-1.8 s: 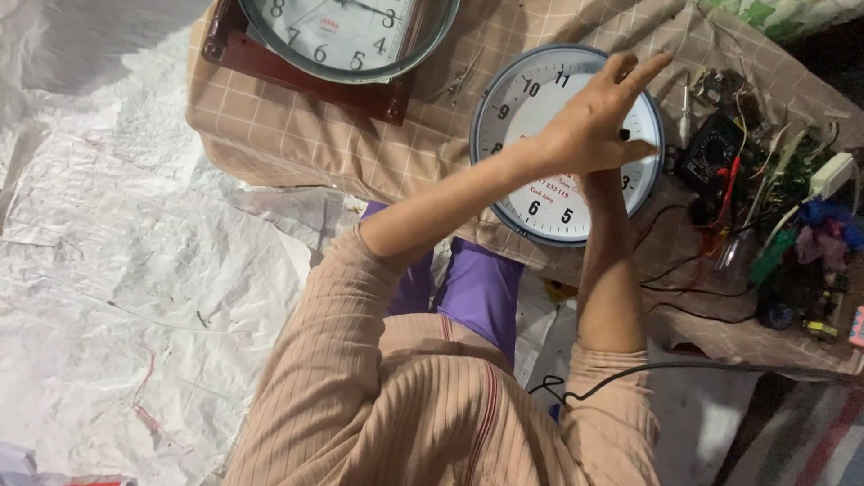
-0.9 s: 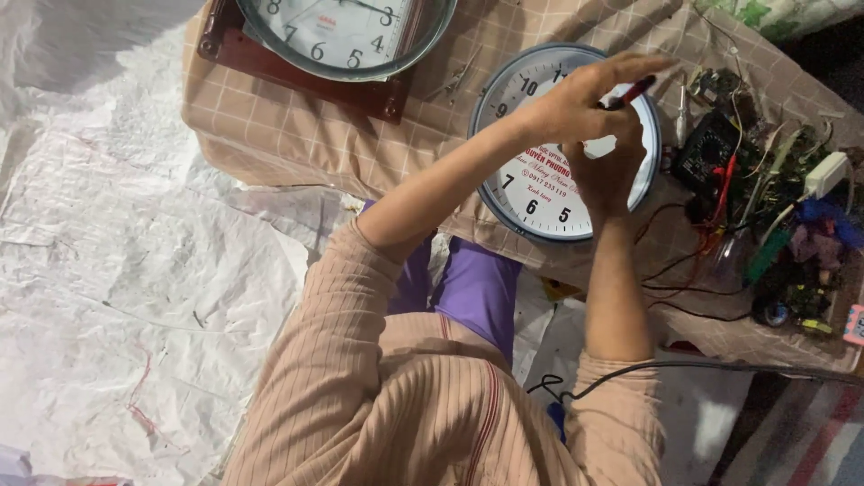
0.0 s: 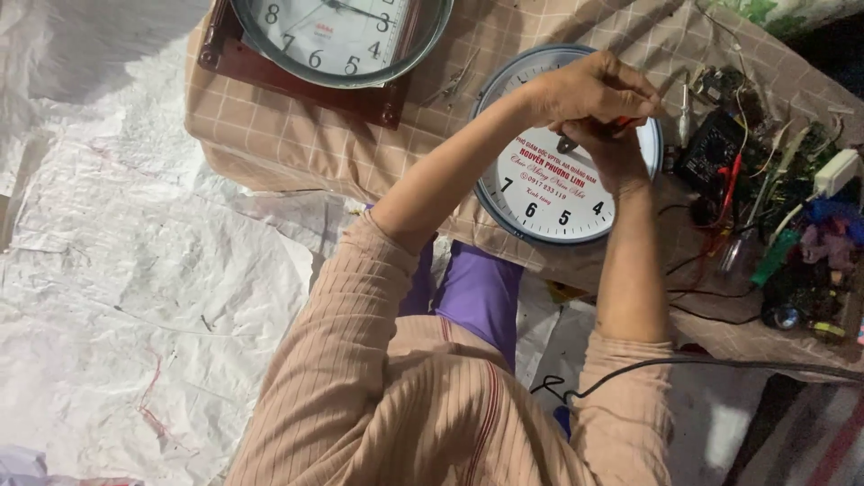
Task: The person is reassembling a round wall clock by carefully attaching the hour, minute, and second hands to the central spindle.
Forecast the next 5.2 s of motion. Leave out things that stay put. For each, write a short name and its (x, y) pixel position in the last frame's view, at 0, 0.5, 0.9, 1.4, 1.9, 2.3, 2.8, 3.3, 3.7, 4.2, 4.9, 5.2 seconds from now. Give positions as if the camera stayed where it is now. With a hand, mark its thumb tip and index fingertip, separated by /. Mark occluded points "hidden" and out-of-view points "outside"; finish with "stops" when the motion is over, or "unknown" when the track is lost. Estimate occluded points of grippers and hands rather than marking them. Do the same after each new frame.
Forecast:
red-and-black handled pliers: (607, 130) (632, 132) (621, 130) (595, 134) (604, 124) (611, 116) (628, 101) (631, 106) (618, 103) (605, 123) stops
left hand: (649, 113)/(659, 110) (651, 134)/(659, 45) (628, 141)/(660, 59) (602, 126)/(668, 70) (652, 105)/(667, 54) (636, 104)/(679, 73) (655, 119)/(661, 61) (641, 102)/(628, 65) (631, 103)/(628, 68) (600, 126)/(608, 96) (599, 105)/(605, 87) (602, 106)/(607, 94)
right hand: (567, 125)/(566, 114) (569, 146)/(570, 130) (582, 160)/(584, 126) (565, 154)/(584, 119) (571, 142)/(602, 107) (563, 138)/(583, 102) (564, 129)/(600, 105) (581, 143)/(598, 113) (574, 129)/(580, 108) (577, 135)/(581, 133) (597, 122)/(606, 134) (596, 125)/(597, 135)

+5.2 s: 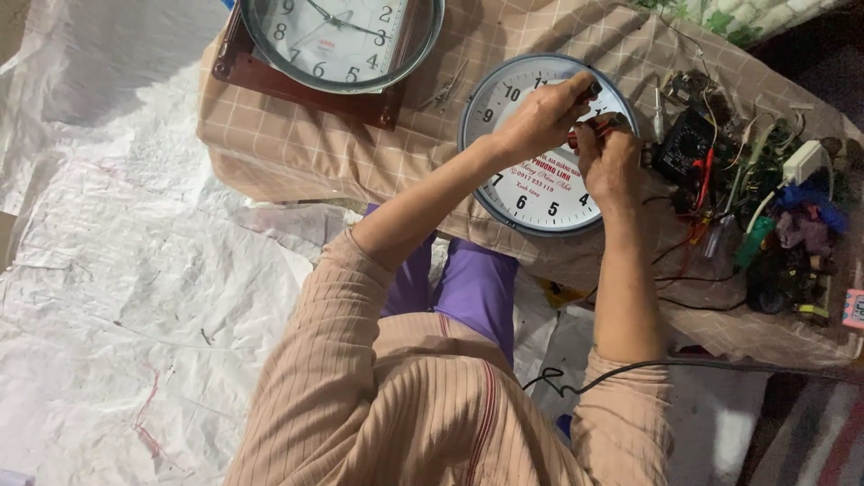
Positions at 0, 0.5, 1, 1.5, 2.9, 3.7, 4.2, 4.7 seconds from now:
red-and-black handled pliers: (586, 121) (582, 125) (578, 123) (577, 125) (583, 118) (577, 106) (579, 105) (587, 108)
left hand: (583, 109)/(587, 97) (583, 105)/(587, 94) (576, 96)/(576, 86) (577, 99)/(581, 85) (600, 149)/(598, 90) (587, 136)/(592, 84) (591, 142)/(599, 85) (586, 142)/(605, 99)
right hand: (579, 127)/(581, 137) (575, 127)/(580, 145) (584, 130)/(587, 135) (576, 133)/(575, 149) (568, 154)/(575, 145) (556, 154)/(572, 104) (550, 149)/(568, 121) (561, 151)/(572, 120)

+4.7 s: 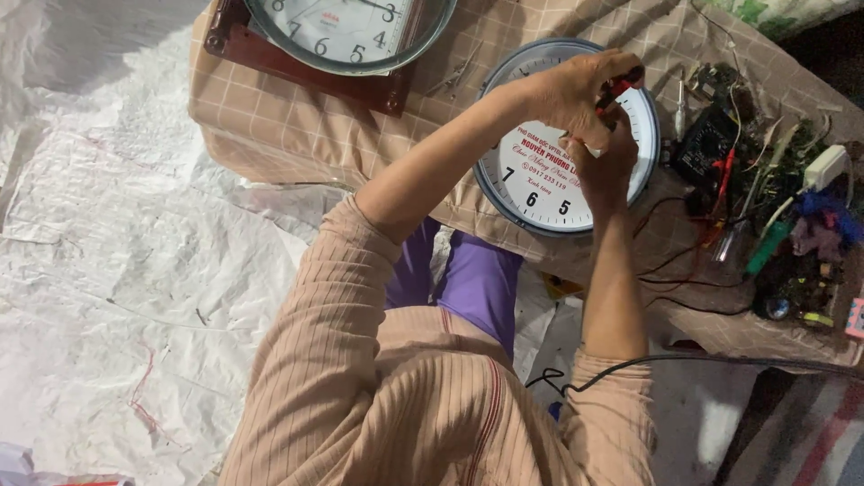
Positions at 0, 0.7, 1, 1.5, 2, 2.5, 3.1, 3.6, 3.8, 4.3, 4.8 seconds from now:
red-and-black handled pliers: (607, 100) (602, 98) (610, 107) (655, 157) (819, 283) (815, 238) (742, 193) (734, 208) (723, 208) (732, 201) (727, 200)
left hand: (604, 137)/(628, 92) (589, 130)/(633, 79) (602, 134)/(611, 46) (493, 124)/(482, 89) (478, 125)/(475, 103) (481, 123)/(472, 106) (482, 120)/(478, 106) (481, 123)/(480, 107) (483, 125)/(479, 107) (485, 134)/(477, 102) (484, 137)/(477, 106)
right hand: (577, 144)/(590, 111) (563, 139)/(589, 90) (574, 119)/(590, 102) (658, 143)/(669, 127) (809, 267)/(813, 261) (805, 244)/(825, 243) (737, 194)/(736, 171) (732, 230)/(739, 183) (747, 231)/(734, 196) (736, 208)/(742, 195) (722, 214)/(727, 200)

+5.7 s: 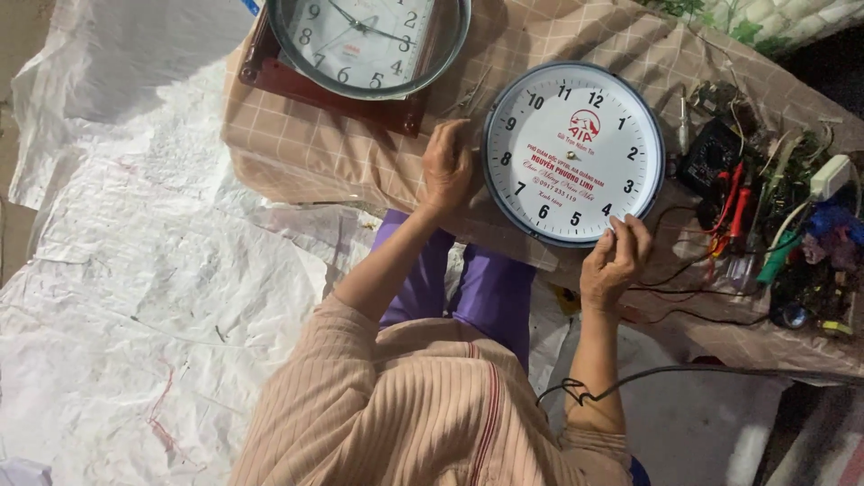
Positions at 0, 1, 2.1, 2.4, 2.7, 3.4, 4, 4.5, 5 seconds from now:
left hand: (464, 145)/(469, 121) (478, 168)/(480, 150) (478, 139)/(469, 105) (466, 148)/(453, 126) (457, 157)/(454, 147) (453, 125)/(449, 129) (455, 117)/(452, 109) (457, 101)/(484, 62) (476, 102)/(494, 72)
right hand: (608, 229)/(609, 216) (614, 231)/(630, 214) stops

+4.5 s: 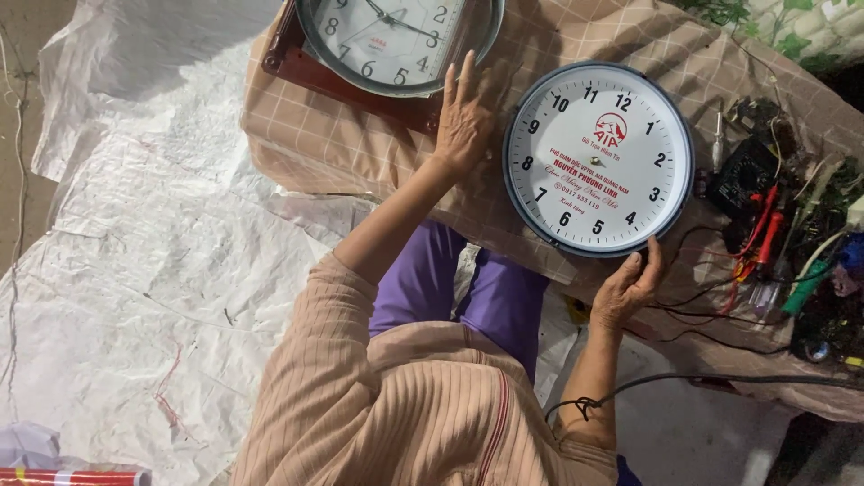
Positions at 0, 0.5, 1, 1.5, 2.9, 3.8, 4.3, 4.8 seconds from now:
short black clock hour hand: hidden hidden (515, 106) (601, 183) (599, 167) stops
left hand: (482, 106)/(513, 67) (502, 108)/(523, 79) (516, 129)/(516, 116) (588, 179)/(584, 174) (552, 195)/(548, 176) (518, 182)/(515, 149) (522, 185)/(518, 150) (580, 194)/(581, 158)
right hand: (639, 256)/(651, 237) (640, 256)/(651, 236) (652, 259)/(663, 244) (611, 191)/(615, 180) (602, 172)/(599, 165) stops

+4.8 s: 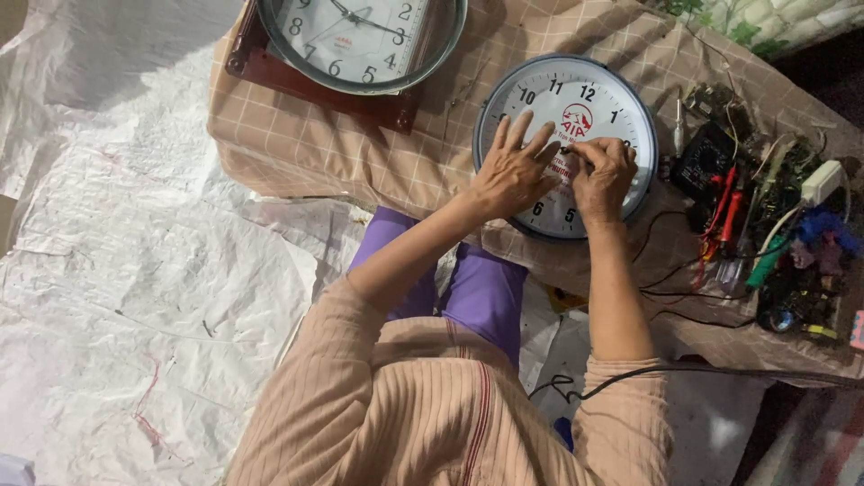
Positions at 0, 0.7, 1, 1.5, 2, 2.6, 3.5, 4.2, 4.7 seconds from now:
short black clock hour hand: (568, 150) (570, 151) (569, 153) (567, 153) (565, 154) (565, 155) (564, 156) (563, 165) (558, 164)
left hand: (558, 179)/(556, 144) (558, 183)/(559, 149) (561, 183)/(558, 149) (555, 176)/(553, 148) (554, 174)/(552, 149) (549, 168)/(552, 147) (538, 156)/(562, 139) (561, 154)/(557, 148) (559, 150)/(547, 149)
right hand: (573, 156)/(570, 149) (572, 155)/(570, 146) (576, 159)/(572, 149) (576, 166)/(572, 147) (576, 168)/(573, 160) (571, 173)/(571, 165) (570, 178)/(570, 150) (578, 176)/(578, 146) (577, 178)/(575, 149)

